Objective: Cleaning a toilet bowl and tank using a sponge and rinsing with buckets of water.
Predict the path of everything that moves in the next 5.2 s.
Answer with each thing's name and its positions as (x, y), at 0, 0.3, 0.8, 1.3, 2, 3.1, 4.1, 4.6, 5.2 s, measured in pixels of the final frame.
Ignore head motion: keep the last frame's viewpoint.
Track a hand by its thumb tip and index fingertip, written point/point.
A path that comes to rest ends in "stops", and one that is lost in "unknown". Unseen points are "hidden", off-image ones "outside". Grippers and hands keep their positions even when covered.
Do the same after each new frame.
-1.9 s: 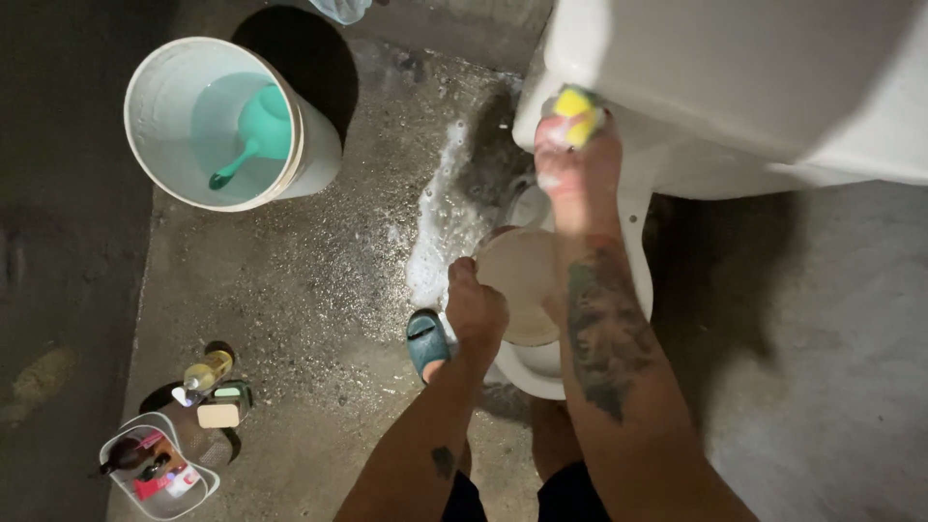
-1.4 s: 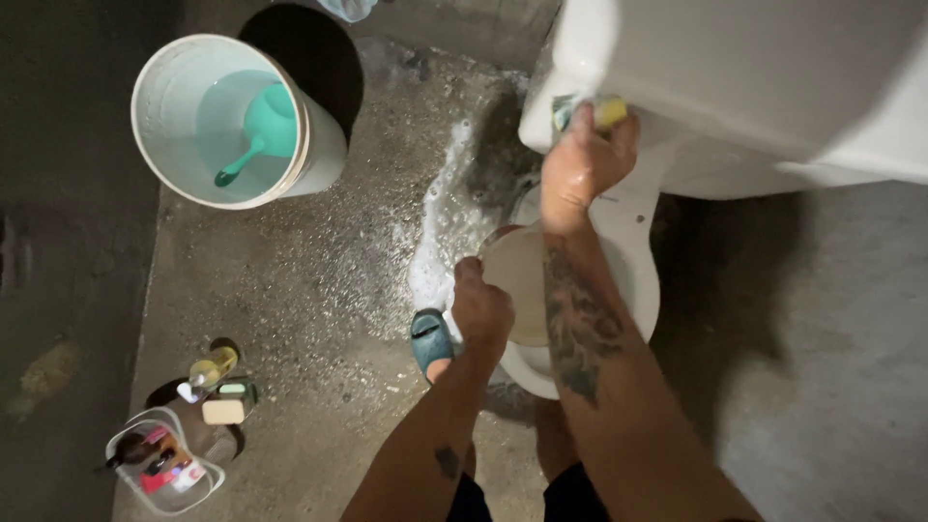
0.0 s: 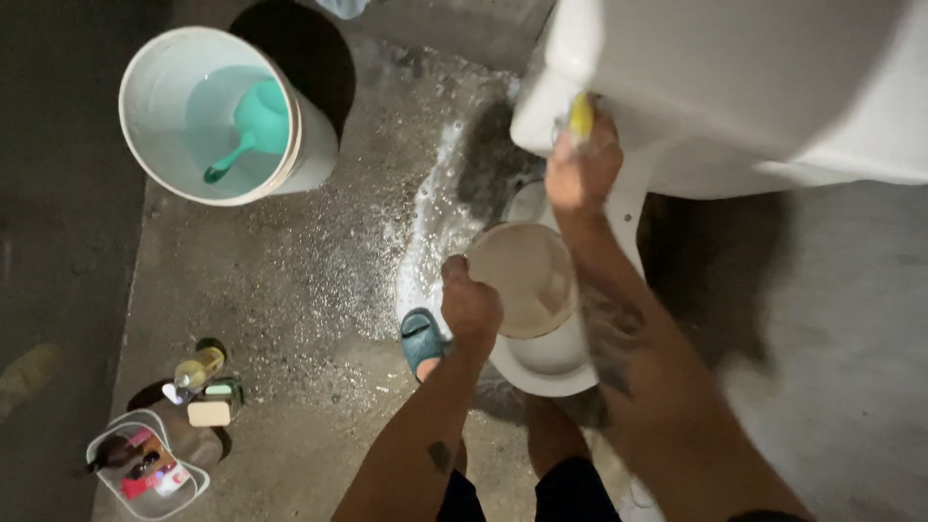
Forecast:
yellow and green sponge: (581, 117) (714, 175) (649, 50) (637, 67) hidden (722, 83) (726, 15) (865, 9) (825, 8)
small white pail: (519, 280) (518, 285) (518, 290) (578, 101) outside (341, 301) (336, 409) (351, 408) (401, 355)
left hand: (473, 279)/(469, 264) (472, 284)/(463, 269) (468, 302)/(458, 286) (498, 55)/outside outside (294, 361)/(262, 342) (331, 458)/(305, 452) (349, 454)/(324, 455) (390, 401)/(364, 397)
right hand: (582, 132)/(599, 110) (725, 188)/(727, 155) (640, 80)/(673, 15) (650, 107)/(670, 39) (665, 92)/(706, 5) (698, 126)/(728, 54) (706, 62)/outside outside (816, 28)/outside

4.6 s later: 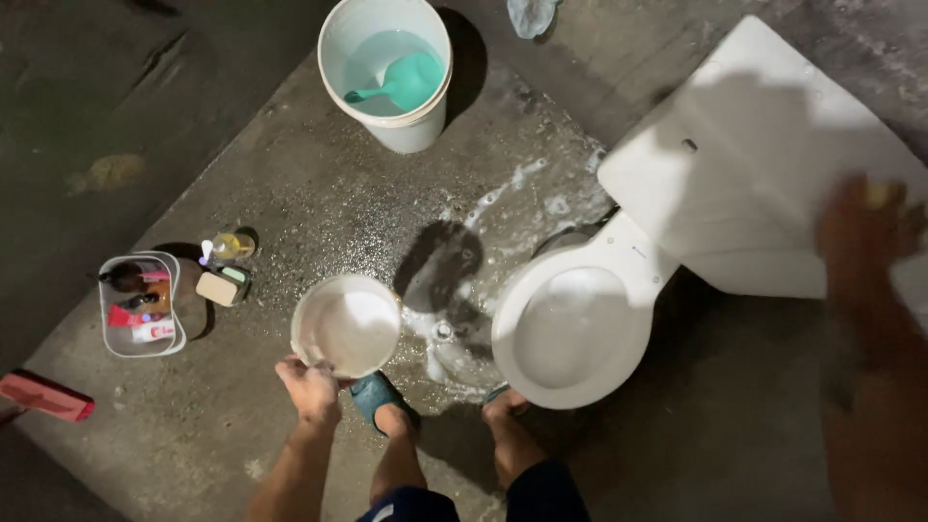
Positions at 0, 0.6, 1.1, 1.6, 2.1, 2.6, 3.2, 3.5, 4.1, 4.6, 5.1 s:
yellow and green sponge: (879, 194) (853, 181) (817, 253) (741, 195) (620, 252) (410, 278) (304, 344) (229, 364) stops
small white pail: (347, 326) (412, 299) (465, 297) (412, 320) (373, 336) (270, 389) (237, 393) (202, 363) (267, 320) (253, 288) (204, 334)
left hand: (326, 363)/(304, 354) (390, 330)/(368, 317) (430, 324)/(418, 301) (383, 352)/(363, 330) (342, 370)/(322, 353) (247, 425)/(227, 412) (234, 423)/(212, 414) (232, 392)/(208, 384) (252, 362)/(240, 353) (272, 360)/(263, 353) (222, 376)/(214, 368)
right hand: (851, 166)/(893, 148) (844, 186)/(872, 160) (811, 247)/(863, 227) (706, 223)/(772, 163) (612, 284)/(603, 225) (376, 303)/(370, 276) (262, 359)/(264, 346) (222, 346)/(212, 310) (313, 302)/(314, 296) (296, 276)/(293, 269) (273, 305)/(279, 300)

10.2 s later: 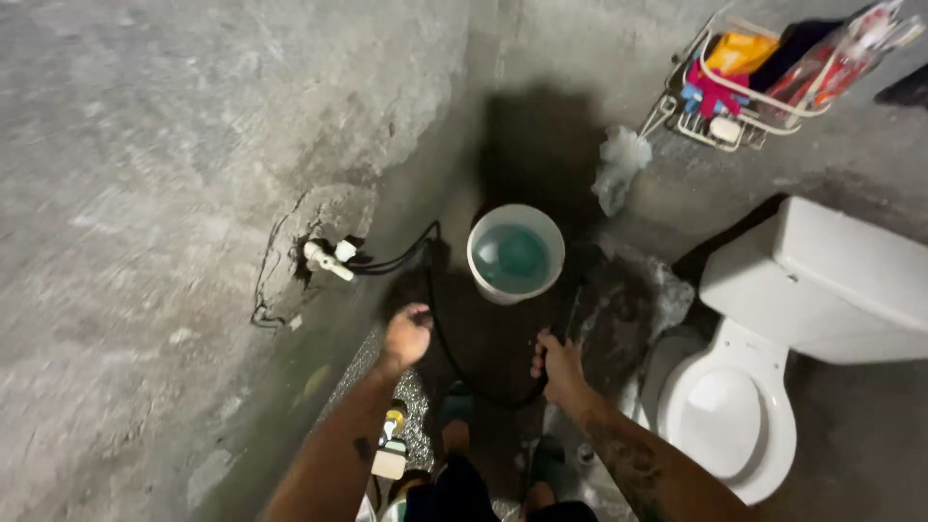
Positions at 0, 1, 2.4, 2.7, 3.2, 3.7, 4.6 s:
black handheld shower head: (574, 290) (569, 278) (605, 269) (636, 268) (700, 295) (762, 327) (740, 312)
white faucet knob: (345, 251) (342, 245) (351, 228) (351, 249) stops
left hand: (428, 317)/(427, 308) (351, 246)/(342, 244) (435, 258)/(421, 252) (493, 262)/(477, 256) (719, 260)/(712, 265) (798, 245)/(798, 249) (784, 255)/(795, 268)
right hand: (541, 332)/(542, 334) (544, 325)/(541, 338) (567, 324)/(564, 336) (592, 325)/(583, 339) (647, 371)/(622, 367) (704, 413)/(666, 404) (697, 399)/(660, 393)

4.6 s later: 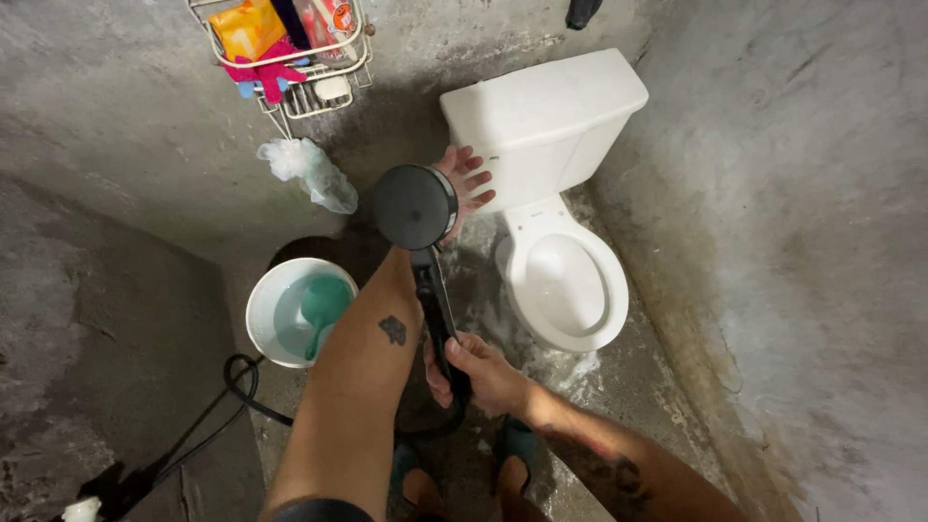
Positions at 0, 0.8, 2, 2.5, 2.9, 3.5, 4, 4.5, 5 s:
black handheld shower head: (420, 244) (413, 243) (412, 213) (414, 179) (409, 185) (456, 182) (458, 177) (463, 174) (456, 160)
left hand: (448, 155)/(468, 155) (435, 166)/(462, 156) (410, 195)/(437, 196) (443, 240)/(449, 244) (429, 251)/(429, 257) (452, 262)/(442, 251) (453, 256)/(442, 253) (460, 252)/(452, 251) (457, 238)/(449, 237)
right hand: (453, 341)/(432, 360) (451, 339)/(429, 359) (440, 303)/(421, 324) (438, 260)/(423, 277) (479, 179)/(462, 186) (499, 87)/(474, 102) (507, 86)/(490, 98) (544, 96)/(512, 104) (519, 93)/(487, 96)

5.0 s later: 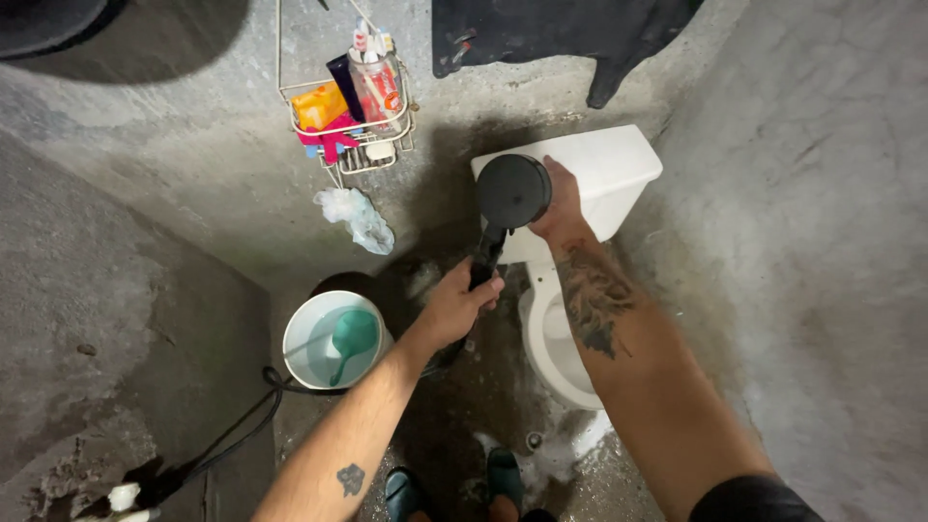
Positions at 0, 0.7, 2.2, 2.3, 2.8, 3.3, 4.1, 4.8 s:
black handheld shower head: (506, 215) (533, 242) (531, 238) (527, 237) (530, 210) (569, 206) (622, 241) (655, 299)
left hand: (500, 283)/(493, 282) (516, 312)/(509, 308) (517, 304)/(512, 301) (517, 301)/(510, 299) (523, 270)/(514, 274) (555, 269)/(543, 270) (584, 292)/(567, 277) (585, 318)/(582, 312)
right hand: (567, 160)/(537, 161) (612, 172)/(579, 174) (591, 174)/(572, 172) (579, 178)/(560, 175) (558, 268)/(550, 257) (553, 330)/(551, 319) (578, 321)/(573, 309) (595, 304)/(588, 307)

